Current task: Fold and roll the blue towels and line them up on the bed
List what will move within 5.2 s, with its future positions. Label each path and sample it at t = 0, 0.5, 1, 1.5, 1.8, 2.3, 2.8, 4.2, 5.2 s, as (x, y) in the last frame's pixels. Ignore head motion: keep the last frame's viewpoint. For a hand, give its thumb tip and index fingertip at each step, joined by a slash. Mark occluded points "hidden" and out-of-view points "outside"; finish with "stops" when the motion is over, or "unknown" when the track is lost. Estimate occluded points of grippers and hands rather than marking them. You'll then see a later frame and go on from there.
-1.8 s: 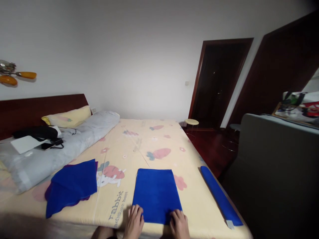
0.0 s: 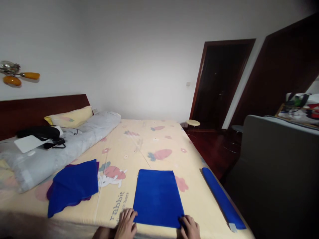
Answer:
left hand: (133, 225)/(138, 216) (129, 221)/(135, 219) (128, 214)/(133, 211) (143, 217)/(149, 212) (151, 218)/(154, 208) (137, 221)/(141, 214) (152, 224)/(155, 213) (134, 223)/(138, 216) (130, 217)/(138, 213)
right hand: (181, 226)/(178, 219) (185, 226)/(182, 222) (184, 216)/(181, 213) (170, 214)/(166, 211) (163, 217)/(158, 209) (180, 220)/(177, 213) (163, 219)/(158, 213) (178, 226)/(175, 215) unknown

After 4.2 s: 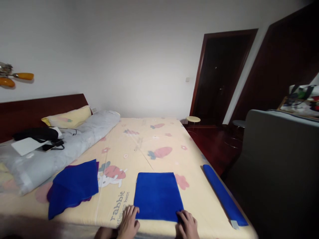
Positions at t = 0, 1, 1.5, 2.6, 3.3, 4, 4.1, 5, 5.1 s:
blue towel: (158, 197) (158, 196) (158, 202) (158, 200) (157, 199) (157, 200) (158, 200) (157, 204) (158, 203)
left hand: (134, 223)/(139, 215) (130, 216)/(139, 212) (131, 218)/(135, 211) (137, 213)/(140, 209) (150, 222)/(154, 208) (133, 222)/(139, 207) (132, 222)/(140, 208) (130, 210)/(134, 204) (131, 209)/(134, 203)

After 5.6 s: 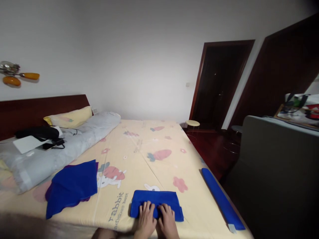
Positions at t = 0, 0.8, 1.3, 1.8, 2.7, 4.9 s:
blue towel: (156, 205) (156, 204) (156, 206) (156, 212) (156, 204) (161, 205)
left hand: (153, 219)/(154, 205) (153, 223)/(155, 206) (131, 220)/(137, 206) (127, 228)/(135, 220) (143, 207)/(147, 196) unknown
right hand: (161, 218)/(157, 207) (160, 219)/(156, 207) (180, 223)/(175, 210) (181, 227)/(177, 219) (166, 205)/(162, 197) (163, 194)/(159, 180)

